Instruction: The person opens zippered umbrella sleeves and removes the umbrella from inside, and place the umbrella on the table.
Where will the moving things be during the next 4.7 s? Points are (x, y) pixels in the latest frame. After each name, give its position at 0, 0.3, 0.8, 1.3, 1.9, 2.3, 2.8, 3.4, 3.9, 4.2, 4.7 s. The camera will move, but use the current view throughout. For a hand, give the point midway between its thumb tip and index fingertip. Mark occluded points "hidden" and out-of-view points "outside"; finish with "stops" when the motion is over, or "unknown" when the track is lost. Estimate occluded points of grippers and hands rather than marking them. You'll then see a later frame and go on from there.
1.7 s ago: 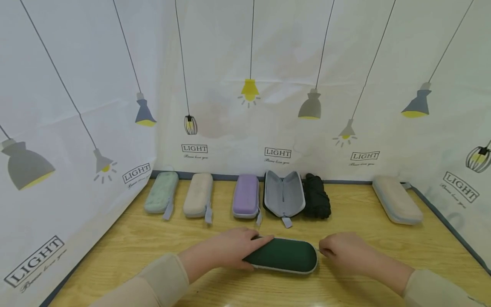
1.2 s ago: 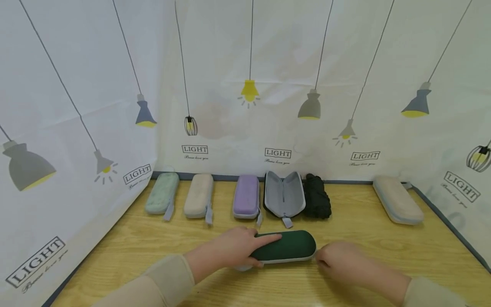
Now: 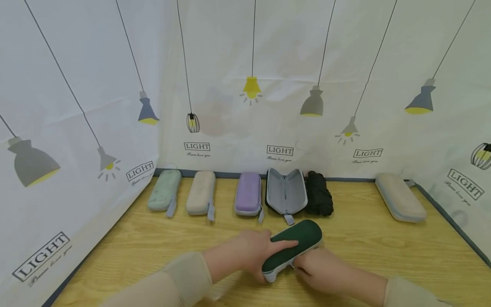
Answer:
dark green zippered umbrella case: (291, 247) (296, 247) (302, 252) (301, 256) (308, 255) (316, 255) (319, 255) (319, 254) (319, 253) (322, 255) (325, 255)
dark green folded umbrella: hidden hidden hidden hidden hidden (307, 253) (307, 252) (307, 251) (315, 241) (336, 226) (364, 233)
left hand: (282, 258) (287, 259) (297, 244) (290, 241) (291, 236) (292, 235) (291, 236) (293, 238) (292, 238) (292, 235) (293, 226)
right hand: (295, 268) (295, 271) (309, 263) (305, 240) (299, 236) (312, 234) (306, 243) (301, 238) (316, 230) (336, 218) (361, 223)

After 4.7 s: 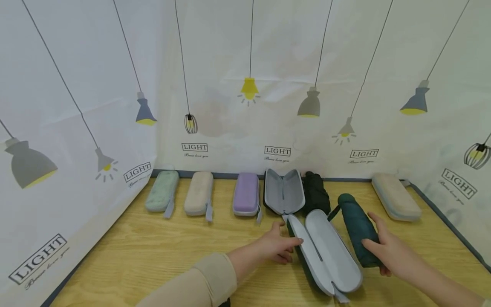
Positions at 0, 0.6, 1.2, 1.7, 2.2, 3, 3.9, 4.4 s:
dark green zippered umbrella case: (323, 254) (324, 254) (334, 255) (353, 249) (357, 233) (348, 200) stops
dark green folded umbrella: (361, 232) (359, 248) (364, 244) (384, 242) (382, 230) (375, 203) (371, 199) (373, 199)
left hand: (291, 226) (301, 231) (324, 243) (349, 274) (354, 258) (345, 213) (342, 206) (338, 208)
right hand: (358, 222) (352, 239) (349, 251) (366, 251) (367, 239) (361, 207) (356, 194) (386, 193)

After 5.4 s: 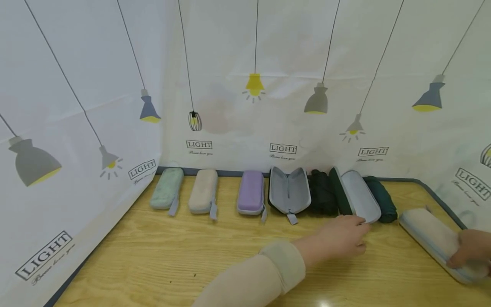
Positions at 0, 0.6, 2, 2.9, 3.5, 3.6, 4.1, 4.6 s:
beige zippered umbrella case: hidden (429, 265) (292, 258) (284, 259) (285, 258) (284, 258) (290, 259) (291, 256)
left hand: (363, 235) (353, 256) (265, 246) (255, 237) (253, 236) (252, 237) (247, 247) (252, 248)

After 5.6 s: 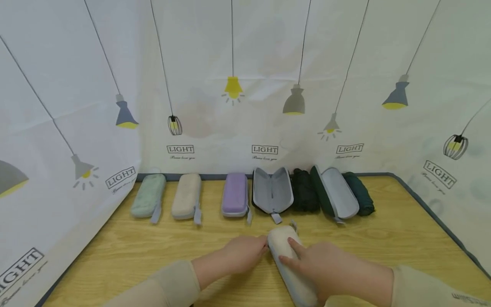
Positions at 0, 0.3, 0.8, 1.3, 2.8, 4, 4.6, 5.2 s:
beige zippered umbrella case: (295, 267) (293, 261) (280, 256) (283, 249) (278, 244) (283, 244) (289, 252) (285, 254)
left hand: (265, 246) (272, 250) (253, 244) (243, 240) (266, 256) (262, 231) (278, 246) (277, 236)
right hand: (293, 277) (284, 266) (286, 241) (291, 243) (286, 248) (296, 237) stops

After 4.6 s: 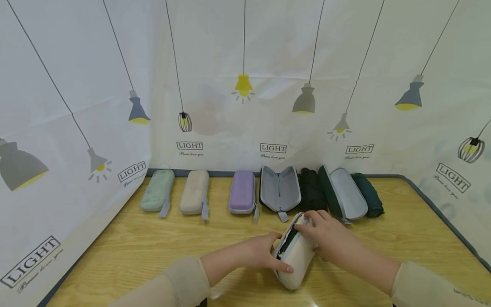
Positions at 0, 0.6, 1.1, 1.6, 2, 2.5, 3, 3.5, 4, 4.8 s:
beige zippered umbrella case: (295, 251) (292, 253) (301, 254) (308, 254) (310, 253) (308, 253) (307, 253) (305, 252) (308, 252) (314, 252)
cream and black folded umbrella: (288, 240) (287, 248) (291, 250) (298, 252) (302, 251) (308, 250) (310, 248) (328, 213) (353, 247) (351, 244)
left hand: (285, 245) (284, 235) (279, 239) (284, 236) (285, 237) (279, 240) (275, 244) (274, 245) (278, 245) (290, 240)
right hand: (302, 235) (302, 234) (306, 229) (293, 233) (292, 228) (292, 230) (293, 234) (321, 207) (339, 240) (328, 236)

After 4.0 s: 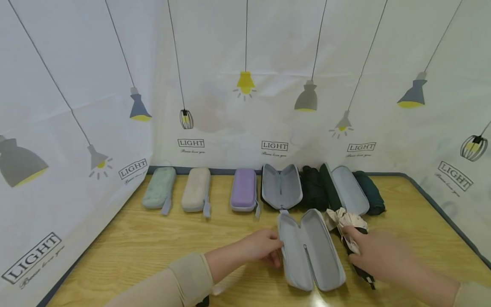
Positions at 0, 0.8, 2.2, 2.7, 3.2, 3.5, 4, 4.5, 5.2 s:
beige zippered umbrella case: (310, 250) (316, 249) (411, 254) (418, 244) stops
cream and black folded umbrella: (355, 245) (354, 241) (443, 240) (452, 237) (461, 235) (466, 240) stops
purple zippered umbrella case: (244, 189) (244, 189) (244, 189) (244, 189) (244, 189) (244, 189) (244, 189) (245, 189) (254, 212)
left hand: (280, 243) (292, 238) (370, 249) (374, 240) (346, 226) (313, 215) (253, 195) (248, 193) (259, 217)
right hand: (340, 238) (330, 233) (418, 239) unknown

